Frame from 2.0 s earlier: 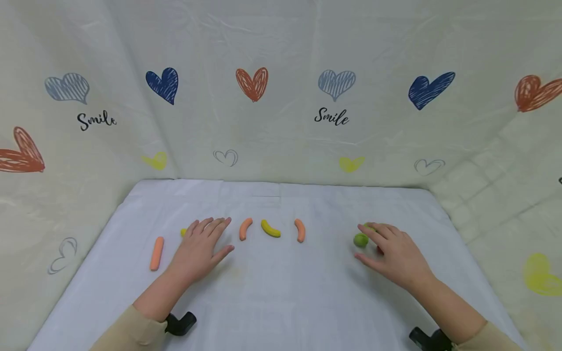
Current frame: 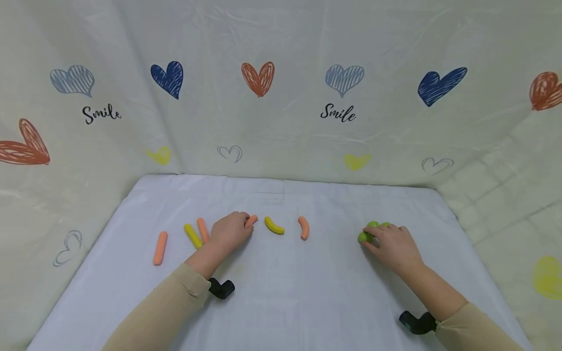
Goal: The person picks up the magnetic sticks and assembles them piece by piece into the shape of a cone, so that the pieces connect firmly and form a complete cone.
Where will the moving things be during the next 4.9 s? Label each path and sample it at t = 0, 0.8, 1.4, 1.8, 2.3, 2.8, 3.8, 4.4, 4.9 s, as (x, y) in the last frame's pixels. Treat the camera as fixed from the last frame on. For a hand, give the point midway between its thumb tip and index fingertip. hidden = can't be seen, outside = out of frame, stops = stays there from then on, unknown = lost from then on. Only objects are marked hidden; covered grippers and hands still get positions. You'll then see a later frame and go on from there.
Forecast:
curved pink magnetic stick: (249, 223) (249, 229) (253, 238) (262, 246) (272, 253) (275, 254) (272, 259) stops
green magnetic ball: (364, 238) (363, 238) (350, 243) (328, 249) (300, 255) (291, 257) (288, 253) stops
left hand: (258, 224) (255, 230) (262, 239) (274, 247) (284, 255) stops
right hand: (373, 240) (373, 239) (358, 246) (336, 254) (308, 258) (300, 260) (297, 255) (300, 252) (315, 235)

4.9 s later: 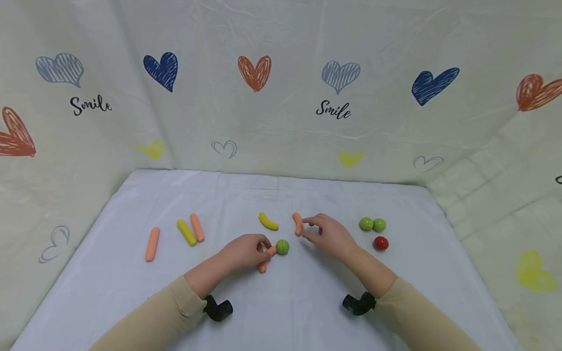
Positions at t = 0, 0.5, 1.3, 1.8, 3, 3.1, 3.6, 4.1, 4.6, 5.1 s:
curved pink magnetic stick: (266, 256) (266, 257) (266, 256) (266, 257) (266, 257) (266, 257) (266, 257) (266, 263) (265, 266) (269, 269)
curved pink magnetic stick: (299, 223) (298, 223) (299, 223) (299, 231) (297, 243) (297, 243) (299, 244) (301, 245) (301, 245) (298, 241)
left hand: (279, 254) (278, 255) (279, 254) (279, 255) (279, 254) (279, 254) (279, 252) (290, 243) (294, 247) (290, 249)
right hand: (309, 231) (306, 221) (304, 222) (305, 232) (301, 244) (301, 244) (303, 245) (312, 250) (313, 251) (308, 245)

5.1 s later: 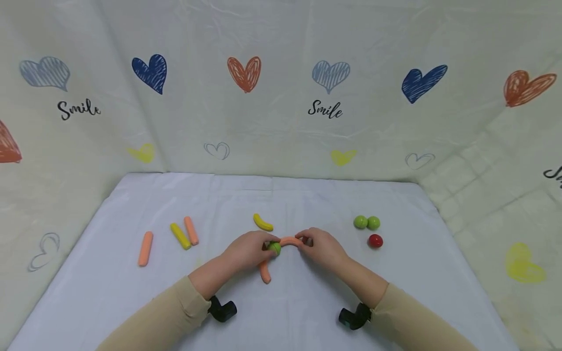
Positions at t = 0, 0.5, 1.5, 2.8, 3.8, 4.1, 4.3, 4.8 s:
curved pink magnetic stick: (264, 270) (273, 274) stops
curved pink magnetic stick: (292, 241) (287, 240) (280, 239) stops
green magnetic ball: (360, 222) (360, 222) (360, 222) hidden (359, 221) (359, 221) (357, 221) (343, 224)
right hand: (303, 244) (300, 243) (294, 240) (345, 221) (365, 221) (366, 222) (365, 222) (349, 224)

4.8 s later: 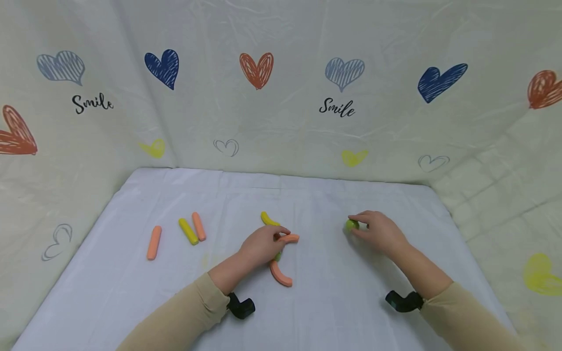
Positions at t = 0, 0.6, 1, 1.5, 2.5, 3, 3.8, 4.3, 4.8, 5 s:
curved pink magnetic stick: (288, 239) (288, 239) (288, 239) (288, 239) (290, 240) (286, 242) (270, 247) stops
green magnetic ball: (278, 257) (275, 256) (276, 255) (275, 256) (277, 256) (276, 261) (262, 268) stops
green magnetic ball: (351, 225) (321, 236) (310, 240) (305, 242) (305, 243) (302, 241) (285, 242) stops
left hand: (295, 239) (297, 239) (296, 239) (296, 240) (300, 240) (297, 242) (282, 246) (278, 247) stops
right hand: (358, 226) (327, 236) (315, 240) (309, 242) (318, 245) (314, 242) (297, 242) (294, 233) (285, 227) (284, 227)

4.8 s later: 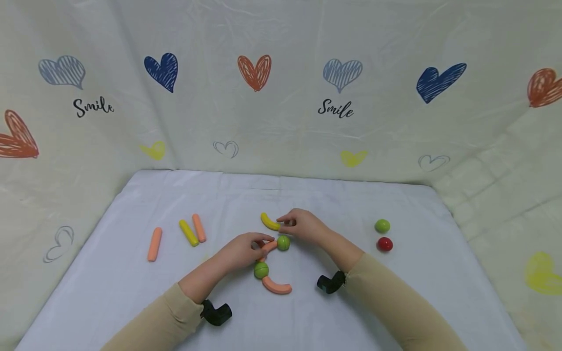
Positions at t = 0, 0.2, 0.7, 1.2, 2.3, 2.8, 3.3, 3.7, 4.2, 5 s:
curved yellow magnetic stick: (270, 223) (269, 223) (276, 224) (299, 229) (308, 244) stops
right hand: (285, 228) (283, 228) (291, 229) (316, 236) (324, 246) (313, 239) (312, 240) (314, 243) (314, 248) (317, 249)

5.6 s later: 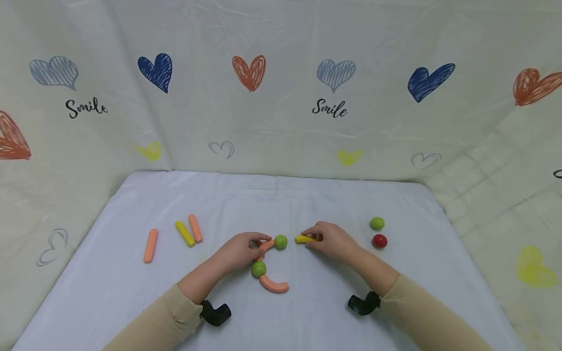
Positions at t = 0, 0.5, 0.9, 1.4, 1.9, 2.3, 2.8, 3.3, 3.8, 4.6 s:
left hand: (275, 247) (275, 248) (275, 248) (275, 248) (276, 247) (276, 247) (278, 245) (286, 240) (296, 242) (304, 247)
right hand: (311, 242) (305, 242) (301, 242) (301, 243) (302, 247) (301, 248) (308, 241) (339, 226) (377, 216) (382, 220)

